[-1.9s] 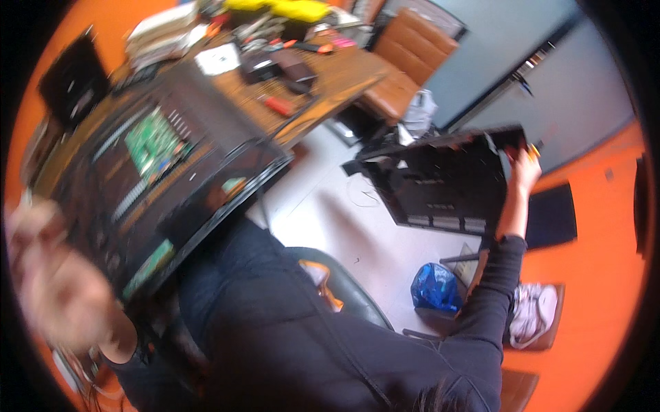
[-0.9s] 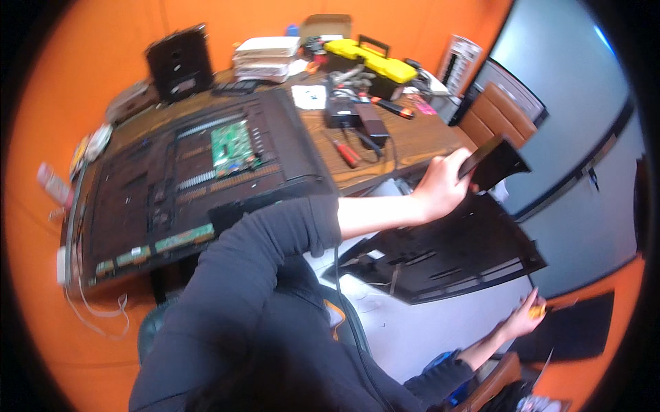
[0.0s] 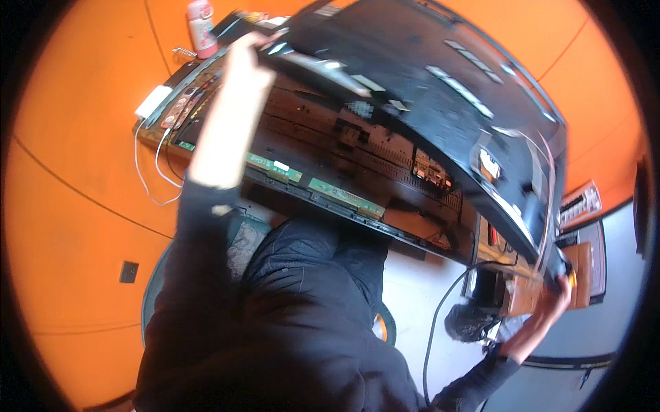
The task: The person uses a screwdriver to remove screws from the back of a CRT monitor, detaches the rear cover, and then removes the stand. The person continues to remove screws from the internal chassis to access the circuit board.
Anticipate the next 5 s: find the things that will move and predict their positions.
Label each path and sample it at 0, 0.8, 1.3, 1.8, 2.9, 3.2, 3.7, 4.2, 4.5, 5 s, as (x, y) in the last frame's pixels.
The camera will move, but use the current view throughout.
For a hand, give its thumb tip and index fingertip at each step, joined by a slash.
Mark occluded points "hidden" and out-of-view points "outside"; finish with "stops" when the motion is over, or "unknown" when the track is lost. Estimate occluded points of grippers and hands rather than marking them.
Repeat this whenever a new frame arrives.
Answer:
black plastic monitor rear cover: (443, 108) (366, 117) (356, 120) (352, 119) (358, 70) (354, 71) (350, 67) outside (330, 8) (316, 138)
yellow-handled screwdriver: (571, 277) (515, 212) (512, 222) (514, 226) outside outside outside outside (426, 14) (339, 244)
left hand: (266, 36)/(269, 31) (207, 116)/(209, 106) (180, 138)/(183, 123) (182, 147)/(181, 126) (192, 146)/(197, 125) (202, 164)/(216, 148) (237, 176)/(238, 157) (273, 97)/(290, 84) (320, 69)/(354, 63) (277, 165)/(317, 158)
right hand: (559, 279)/(558, 269) (503, 210)/(502, 217) (495, 219)/(497, 221) (499, 220)/(501, 219) outside outside outside unknown

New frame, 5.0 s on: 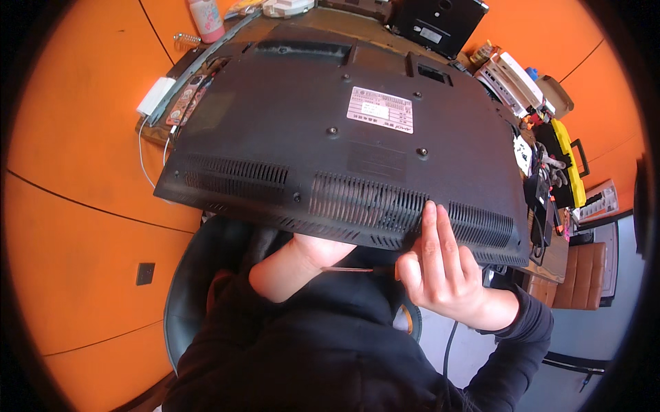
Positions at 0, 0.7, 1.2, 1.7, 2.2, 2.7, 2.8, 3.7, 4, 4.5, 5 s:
black plastic monitor rear cover: (356, 144) (358, 155) (356, 159) (357, 159) (356, 159) (356, 160) (356, 161) (355, 158) (361, 123) outside outside
yellow-handled screwdriver: (382, 270) (371, 277) (367, 279) (367, 279) (367, 280) (368, 279) (367, 279) (368, 278) (411, 275) hidden outside
left hand: (308, 174)/(355, 167) (325, 193)/(364, 194) unknown
right hand: (428, 236)/(433, 258) (409, 255)/(414, 260) (393, 265)/(406, 263) (391, 265)/(405, 262) (390, 267)/(405, 261) (389, 267)/(405, 261) (389, 267)/(405, 261) (405, 260)/(407, 264) (457, 230)/(458, 223) unknown

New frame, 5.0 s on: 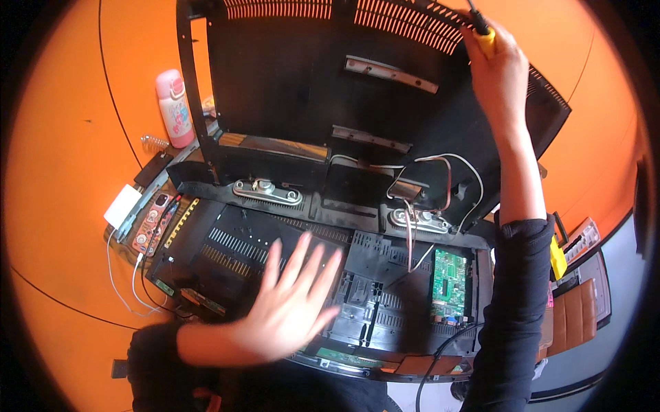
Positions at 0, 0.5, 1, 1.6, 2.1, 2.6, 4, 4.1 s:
yellow-handled screwdriver: (480, 24) (495, 30) (490, 29) (487, 29) (487, 25) (487, 26) (475, 28) (474, 29)
left hand: (332, 308)/(330, 251) (305, 355)/(289, 318) (306, 357)/(288, 322) (306, 350)/(289, 318) (307, 351)/(291, 320) (302, 349)/(288, 322) (321, 333)/(307, 298) (322, 332)/(307, 298)
right hand: (464, 26)/(469, 10) (470, 19)/(467, 15) (470, 16)/(471, 13) (470, 21)/(474, 19) (471, 18)/(474, 16) (468, 17)/(471, 16) (477, 42)/(471, 22) (475, 41)/(470, 22)

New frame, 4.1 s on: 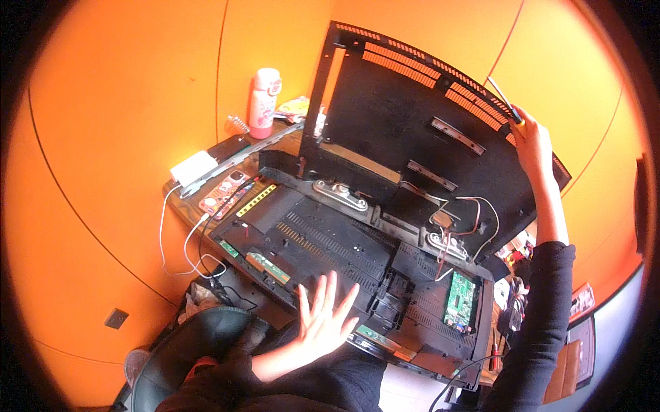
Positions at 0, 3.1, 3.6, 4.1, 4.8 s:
black plastic monitor rear cover: (427, 146) hidden hidden (537, 217) (371, 333)
yellow-handled screwdriver: (514, 113) hidden hidden hidden (466, 383)
left hand: (356, 319)/(355, 285) (364, 297)/(369, 273) (382, 273)/(390, 266) (419, 151)/(434, 139) (375, 215)/(361, 224)

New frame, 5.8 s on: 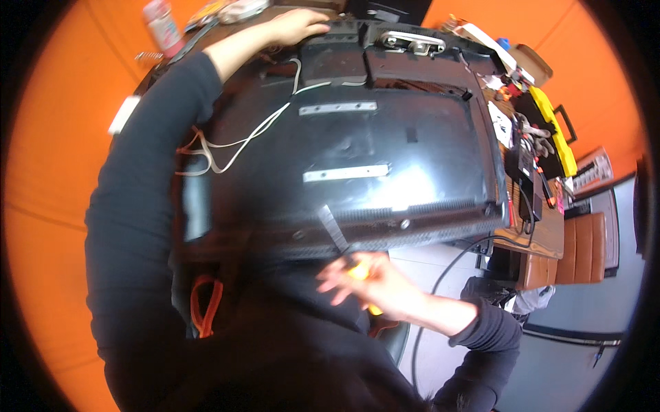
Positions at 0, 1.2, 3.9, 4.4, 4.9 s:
black plastic monitor rear cover: (345, 139) (328, 179) hidden hidden hidden
yellow-handled screwdriver: (349, 257) (406, 285) hidden hidden hidden
left hand: (329, 26)/(326, 18) (337, 41)/(332, 36) (277, 109)/(283, 82) (322, 79)/(327, 57) unknown
right hand: (334, 280)/(328, 279) (399, 302)/(403, 289) unknown

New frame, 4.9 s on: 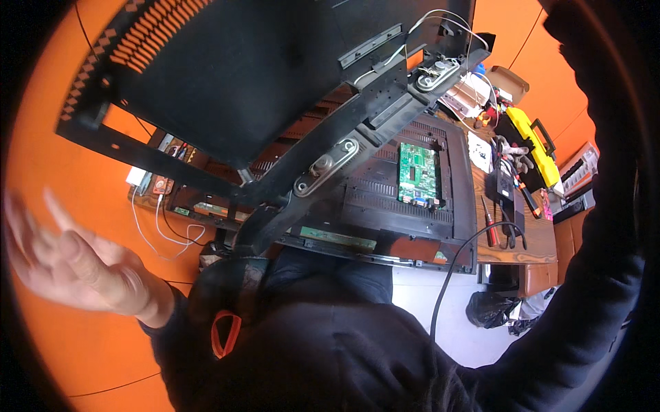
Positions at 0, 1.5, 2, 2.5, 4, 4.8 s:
black plastic monitor rear cover: hidden (343, 161) (336, 196) (350, 189) (327, 160) (327, 160)
yellow-handled screwdriver: hidden hidden hidden (492, 257) (518, 294) (524, 331)

